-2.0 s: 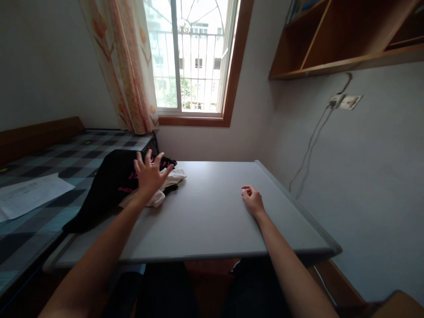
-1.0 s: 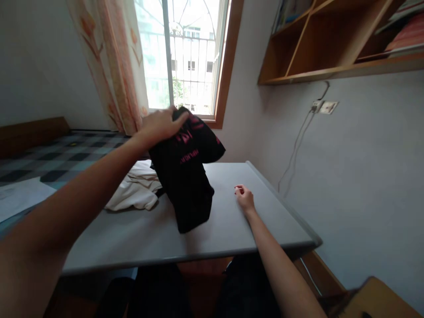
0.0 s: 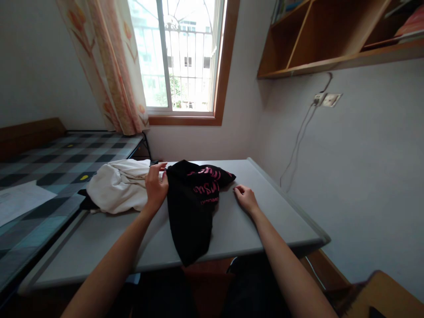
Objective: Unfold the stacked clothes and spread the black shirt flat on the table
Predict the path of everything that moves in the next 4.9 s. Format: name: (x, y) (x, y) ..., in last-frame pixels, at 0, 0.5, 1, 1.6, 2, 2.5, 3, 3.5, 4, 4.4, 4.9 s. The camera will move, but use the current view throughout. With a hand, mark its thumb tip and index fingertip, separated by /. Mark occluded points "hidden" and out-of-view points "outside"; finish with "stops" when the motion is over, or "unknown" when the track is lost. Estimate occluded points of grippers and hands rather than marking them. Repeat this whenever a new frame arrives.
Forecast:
black T-shirt with pink lettering: (192, 201) (193, 206) (195, 207) (196, 201) (199, 201) (198, 205) (197, 208) (196, 209) (194, 205) (194, 207) (196, 209)
left hand: (167, 172)/(169, 165) (186, 190)/(192, 178) (198, 199)/(196, 187) (163, 170)/(165, 170) (167, 186)/(177, 175) (187, 185)/(188, 185) (192, 197)/(190, 183) (192, 194)/(187, 196) (166, 171)/(167, 172) (165, 171)/(163, 168) (195, 197)/(195, 195)
right hand: (235, 189)/(233, 191) (236, 188)/(233, 187) (230, 192)/(228, 187) (248, 182)/(248, 180) (254, 186)/(255, 182) (253, 187)/(252, 184) (250, 187)/(247, 185) (248, 187)/(245, 185) (261, 187)/(261, 184) stops

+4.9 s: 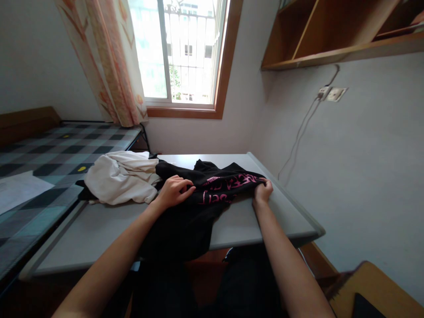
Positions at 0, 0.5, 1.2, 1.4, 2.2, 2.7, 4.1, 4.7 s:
left hand: (194, 189)/(194, 188) (187, 178)/(189, 178) (192, 187)/(195, 180) (192, 190)/(194, 178) stops
right hand: (259, 182)/(259, 179) (251, 176)/(253, 173) (235, 182)/(235, 176) stops

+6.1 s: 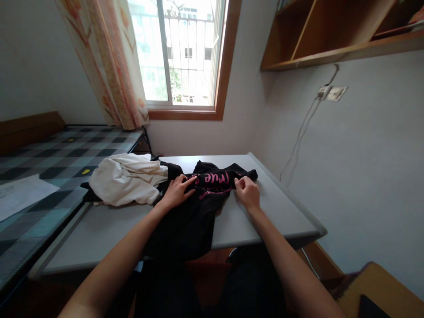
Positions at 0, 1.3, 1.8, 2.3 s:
black T-shirt with pink lettering: (197, 202) (250, 214) (234, 198) (214, 198)
left hand: (194, 190)/(196, 178) (221, 196)/(217, 184) (197, 171)/(193, 167) (182, 189)/(171, 195)
right hand: (236, 179)/(237, 186) (248, 173)/(247, 162) (272, 161)/(271, 160) (275, 197)/(279, 198)

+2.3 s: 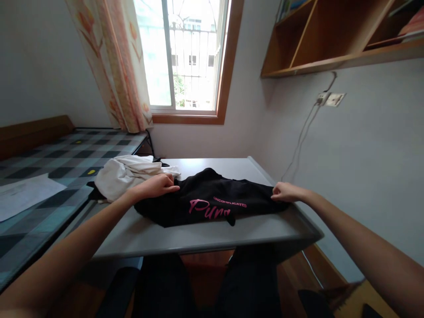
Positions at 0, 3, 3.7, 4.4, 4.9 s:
black T-shirt with pink lettering: (212, 199) (208, 187) (215, 197) (213, 200) (231, 159)
left hand: (181, 189)/(171, 194) (213, 229)/(219, 226) (196, 177)/(193, 176) (175, 197)/(180, 189) (180, 146)/(181, 141)
right hand: (273, 199)/(276, 200) (250, 186)/(251, 189) (258, 179)/(255, 177) (259, 197)/(257, 193) (287, 127)/(286, 123)

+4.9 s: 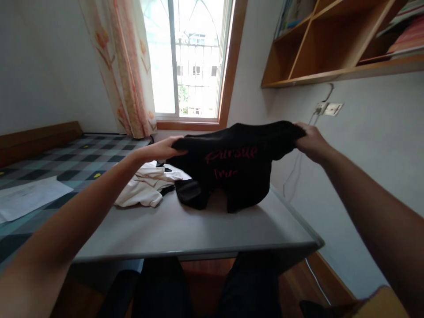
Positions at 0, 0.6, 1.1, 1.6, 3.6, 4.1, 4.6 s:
black T-shirt with pink lettering: (231, 165) (233, 200) (227, 213) (229, 214) (228, 214) (233, 199) (231, 197)
left hand: (183, 152)/(184, 148) (180, 150)/(176, 136) (205, 190)/(204, 180) (205, 200)/(202, 189) (195, 198)/(188, 184) (194, 183)/(188, 175) (193, 209)/(180, 214)
right hand: (283, 136)/(282, 133) (271, 143)/(280, 139) (242, 200)/(241, 192) (293, 175)/(295, 176) (277, 192)/(280, 196) (294, 186)/(297, 183) unknown

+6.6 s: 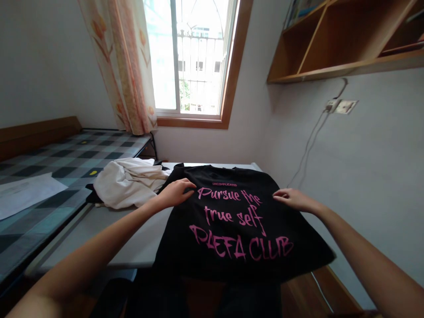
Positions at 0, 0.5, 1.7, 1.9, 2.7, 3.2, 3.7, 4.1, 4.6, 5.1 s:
black T-shirt with pink lettering: (232, 221) (229, 223) (231, 231) (230, 230) (229, 224) (229, 213) (231, 213) stops
left hand: (194, 193)/(198, 190) (204, 203)/(204, 189) (164, 181)/(165, 170) (190, 184)/(192, 179) (215, 178)/(210, 169) (215, 170)/(211, 164) (215, 170)/(211, 163) unknown
right hand: (272, 198)/(272, 199) (247, 202)/(248, 192) (251, 212)/(252, 205) (244, 198)/(245, 192) (233, 175)/(236, 171) (232, 168)/(235, 165) (267, 164)/(265, 164) (264, 170)/(263, 178) (264, 170)/(267, 168) (235, 170)/(239, 167)

